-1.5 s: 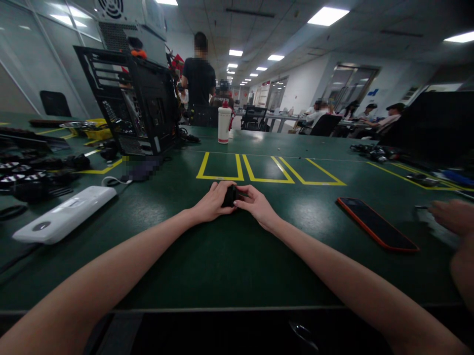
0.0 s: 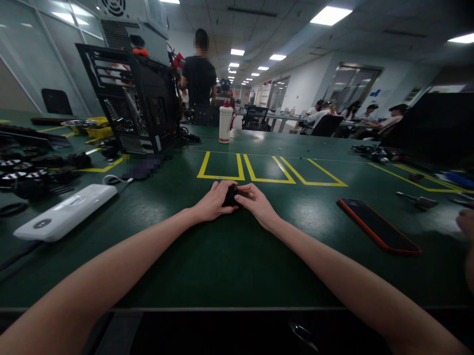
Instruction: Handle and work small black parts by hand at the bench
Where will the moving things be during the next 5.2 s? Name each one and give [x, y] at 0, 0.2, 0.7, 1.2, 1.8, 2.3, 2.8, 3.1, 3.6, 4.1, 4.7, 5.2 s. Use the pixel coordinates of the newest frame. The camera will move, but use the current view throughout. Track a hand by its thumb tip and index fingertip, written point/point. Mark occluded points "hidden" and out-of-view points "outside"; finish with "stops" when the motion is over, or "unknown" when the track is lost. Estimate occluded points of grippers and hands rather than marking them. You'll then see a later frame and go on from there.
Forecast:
black round plastic housing: [231, 196] [231, 197] [231, 196] [230, 196] [231, 196] [231, 196] [231, 196] [231, 197] [231, 196] [222, 190] [221, 190] [229, 289]
black round cap: hidden hidden hidden hidden hidden hidden hidden hidden hidden [242, 198] [241, 201] [289, 287]
left hand: [236, 208]/[238, 185] [236, 208]/[238, 185] [236, 208]/[238, 186] [236, 208]/[238, 185] [237, 208]/[238, 186] [236, 208]/[238, 185] [236, 208]/[237, 186] [237, 208]/[238, 185] [236, 208]/[238, 186] [230, 196]/[226, 182] [230, 197]/[228, 181] [232, 315]/[246, 268]
right hand: [238, 199]/[239, 191] [237, 198]/[238, 189] [238, 198]/[238, 191] [237, 201]/[239, 191] [238, 201]/[239, 190] [237, 201]/[238, 189] [237, 201]/[238, 188] [238, 198]/[239, 190] [238, 201]/[239, 191] [238, 201]/[237, 188] [238, 203]/[237, 192] [289, 297]/[276, 256]

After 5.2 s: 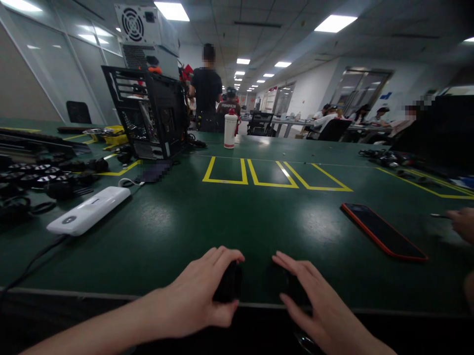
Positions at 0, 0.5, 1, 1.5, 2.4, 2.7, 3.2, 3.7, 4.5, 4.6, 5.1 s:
black round plastic housing: [229, 282] [180, 297] [110, 266] [89, 254] [235, 192] stops
left hand: [232, 305]/[246, 264] [170, 335]/[202, 295] [121, 270]/[135, 246] [94, 259]/[104, 234] [239, 200]/[239, 182] [237, 201]/[238, 184] [239, 200]/[239, 177] [239, 203]/[241, 180] stops
right hand: [287, 293]/[275, 255] [188, 340]/[193, 257] [238, 284]/[234, 249] [326, 258]/[325, 246] [239, 191]/[236, 190] [239, 194]/[236, 189] [240, 194]/[240, 184] stops

